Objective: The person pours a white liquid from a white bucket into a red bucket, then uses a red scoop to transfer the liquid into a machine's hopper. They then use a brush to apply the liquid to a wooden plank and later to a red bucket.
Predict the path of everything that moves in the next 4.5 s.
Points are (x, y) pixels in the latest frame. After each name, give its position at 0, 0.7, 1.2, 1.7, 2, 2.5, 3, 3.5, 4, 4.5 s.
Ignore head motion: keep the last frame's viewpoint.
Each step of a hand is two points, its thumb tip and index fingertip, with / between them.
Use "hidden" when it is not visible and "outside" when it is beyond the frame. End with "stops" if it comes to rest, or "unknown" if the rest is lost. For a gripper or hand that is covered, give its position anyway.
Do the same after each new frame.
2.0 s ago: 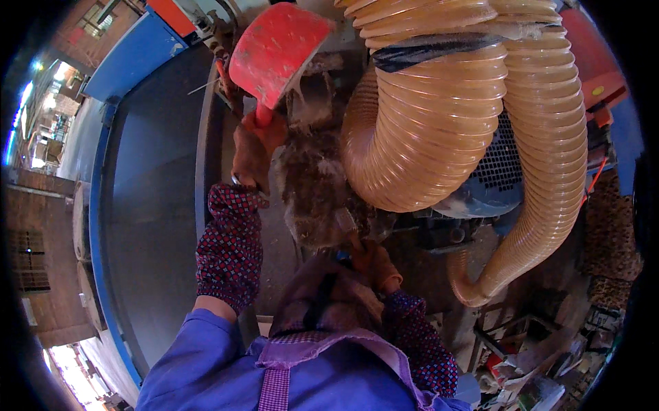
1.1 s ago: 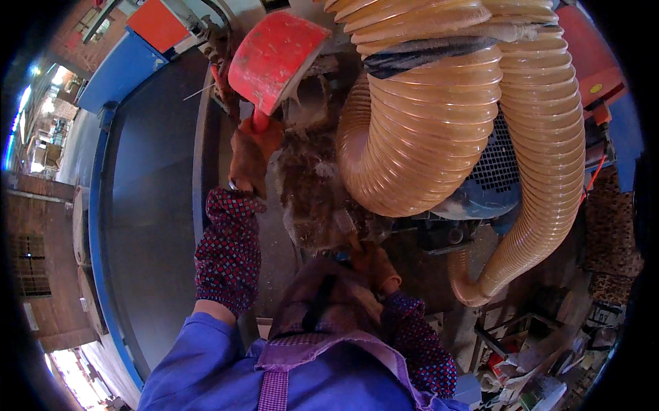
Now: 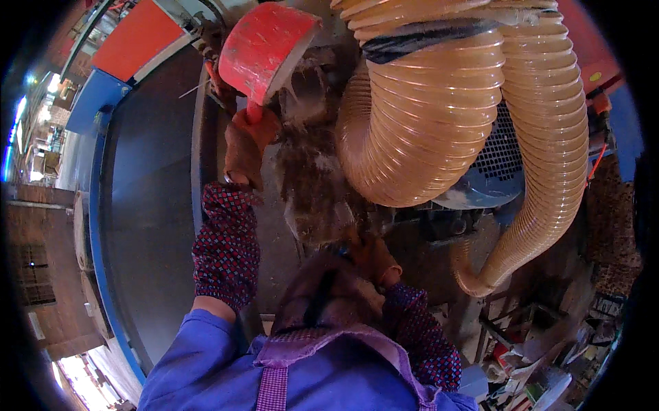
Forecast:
large red plastic scoop: (266, 55) (261, 57) (251, 58) (255, 57) (245, 55) (238, 58) (222, 58) (225, 55) (239, 51) (261, 56)
small wooden-handled brush: (349, 227) (348, 224) (346, 223) (349, 223) (349, 223) (358, 218) (360, 217) stops
left hand: (264, 113)/(272, 112) (268, 115)/(262, 106) (264, 112)/(258, 111) (257, 112)/(265, 110) (268, 119)/(273, 118) (283, 117)/(284, 113) (284, 117)/(283, 115) (284, 118)/(283, 115) (281, 118)/(279, 116) (278, 121)/(281, 120)
right hand: (347, 252)/(350, 228) (346, 252)/(348, 230) (347, 246)/(347, 236) (350, 252)/(347, 236) (349, 239)/(344, 222) (364, 243)/(356, 229) (365, 245)/(362, 235) (364, 241)/(358, 225) (365, 241)/(354, 219) (368, 240)/(359, 217)

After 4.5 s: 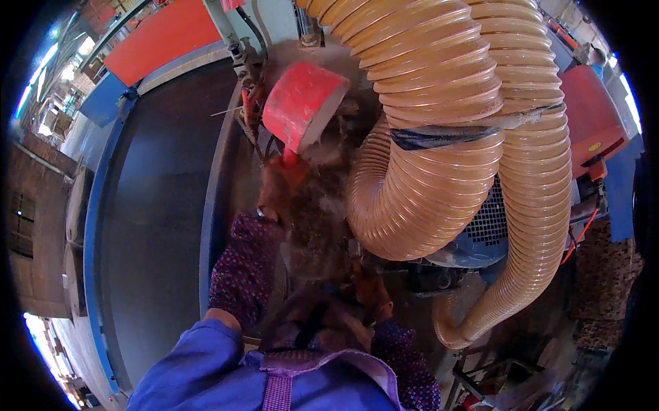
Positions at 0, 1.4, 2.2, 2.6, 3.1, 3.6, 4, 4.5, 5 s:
large red plastic scoop: (304, 107) (284, 125) (274, 130) (274, 130) hidden hidden hidden hidden hidden
small wooden-handled brush: (355, 257) hidden (353, 267) (382, 311) (429, 372) outside outside outside outside
left hand: (297, 159)/(300, 158) (328, 179)/(324, 170) (355, 257)/(355, 250) (348, 312)/(351, 308) (370, 359)/(370, 350) (445, 357)/(446, 352) (449, 333)/(448, 330) (484, 328)/(481, 325) (519, 341)/(516, 339)
right hand: (356, 281)/(352, 260) (364, 284)/(360, 268) (344, 295)/(349, 275) (368, 320)/(367, 318) (419, 384)/(415, 374) outside/(482, 410) outside outside outside

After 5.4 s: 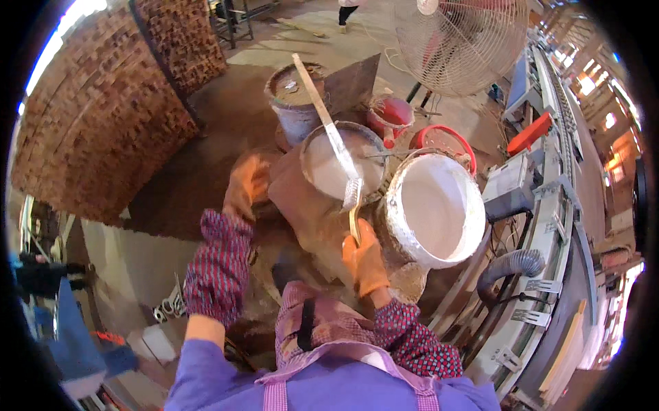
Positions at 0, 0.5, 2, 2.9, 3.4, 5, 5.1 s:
small wooden-handled brush: (353, 211) (351, 193) (348, 186) (347, 195) (353, 195) (346, 195) (346, 195)
long wooden stirring stick: (324, 116) (323, 122) (326, 62) (334, 88) (335, 84) (335, 90) (335, 90)
left hand: (252, 160)/(258, 164) (323, 126)/(326, 131) (328, 96)/(330, 97) (338, 102)/(336, 110) (337, 102)/(336, 106) (272, 118)/(274, 111) (251, 132)/(251, 127)
right hand: (348, 236)/(354, 220) (338, 224)/(353, 212) (332, 214)/(349, 210) (337, 221)/(349, 216) (339, 218)/(353, 213) (424, 298)/(425, 296) (470, 270)/(471, 270)

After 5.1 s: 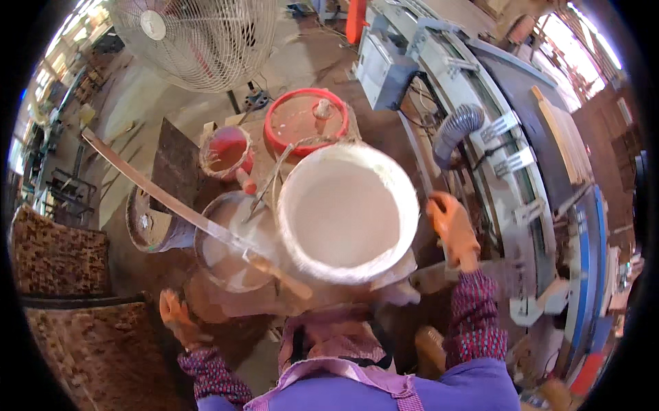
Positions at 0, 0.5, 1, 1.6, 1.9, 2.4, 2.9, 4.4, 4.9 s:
red bucket lid with spout: (307, 121) (305, 122) (323, 97) (363, 199) (347, 211) stops
left hand: (168, 300)/(164, 291) outside/(247, 409) (279, 408)/(276, 399) (279, 332)/(279, 327) (293, 327)/(294, 325) (358, 331)/(356, 324) (456, 261)/(451, 258) (379, 63)/(382, 67) (320, 87)/(316, 88)
right hand: (428, 206)/(428, 199) (318, 112)/(321, 101) (337, 87)/(341, 81) (415, 163)/(415, 142) (378, 183)/(384, 161) (466, 267)/(466, 253) (479, 290)/(471, 284) (446, 61)/(428, 57) (364, 37)/(351, 43)

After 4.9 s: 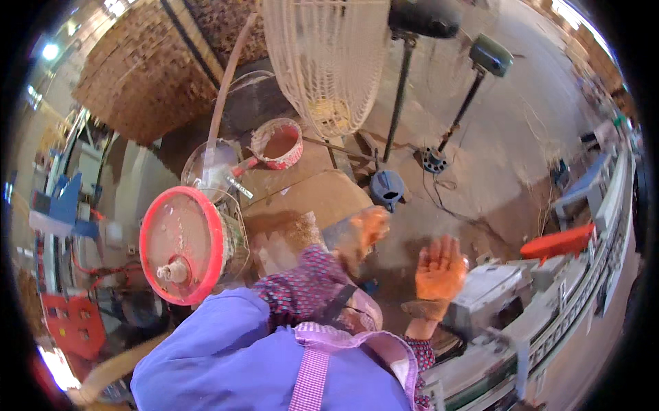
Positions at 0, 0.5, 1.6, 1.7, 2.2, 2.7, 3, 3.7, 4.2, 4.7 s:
thin metal scraper blade: (243, 191) (243, 191) (242, 186) (242, 192) (242, 192) (241, 192) (247, 185) (247, 181) (244, 181) (303, 157)
left hand: (371, 215)/(380, 212) (293, 197)/(298, 193) (332, 230)/(329, 221) (332, 231)/(331, 222) (314, 232)/(314, 225) (307, 227)/(308, 221) (307, 224)/(311, 218) (316, 224)/(320, 219) (316, 217)/(303, 209) (251, 168)/(239, 164)
right hand: (463, 256)/(452, 239) (349, 168)/(355, 162) (255, 202)/(258, 207) (257, 201)/(261, 206) (251, 199)/(258, 205) (270, 198)/(271, 207) (284, 200)/(278, 192) (279, 197)/(277, 190) (257, 196)/(261, 193) (339, 185)/(335, 181)

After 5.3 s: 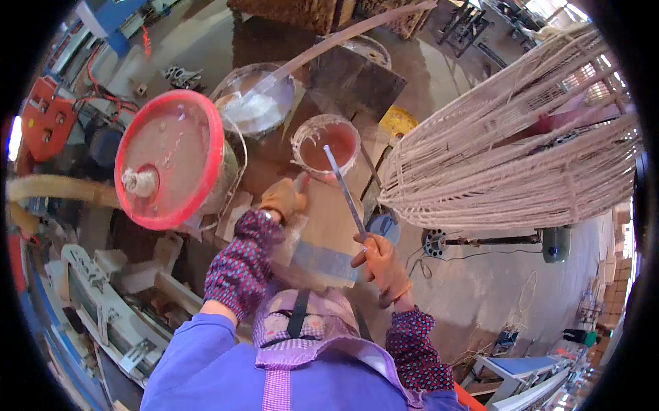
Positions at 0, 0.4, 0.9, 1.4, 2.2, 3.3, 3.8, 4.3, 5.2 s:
thin metal scraper blade: (346, 193) (340, 234) (325, 253) (320, 254) (318, 247) (321, 240) (288, 228) (300, 208) (285, 226)
red scoop with glue-crusted rim: (325, 147) (323, 200) (316, 201) (317, 207) (324, 211) (324, 205) (320, 195) (319, 193) (331, 202)
left hand: (298, 197)/(288, 194) (311, 249)/(316, 246) (315, 250)/(318, 247) (312, 253)/(317, 255) (321, 254)/(320, 257) (305, 243)/(310, 251) (325, 244)/(326, 246) (324, 243)/(327, 243) (333, 243)/(335, 246)
right hand: (368, 244)/(359, 242) (376, 282)/(377, 273) (371, 309)/(367, 297) (368, 306)/(358, 300) (362, 297)/(351, 302) (356, 289)/(346, 291) (302, 282)/(299, 287) (335, 246)/(342, 238) (276, 290)/(290, 273)

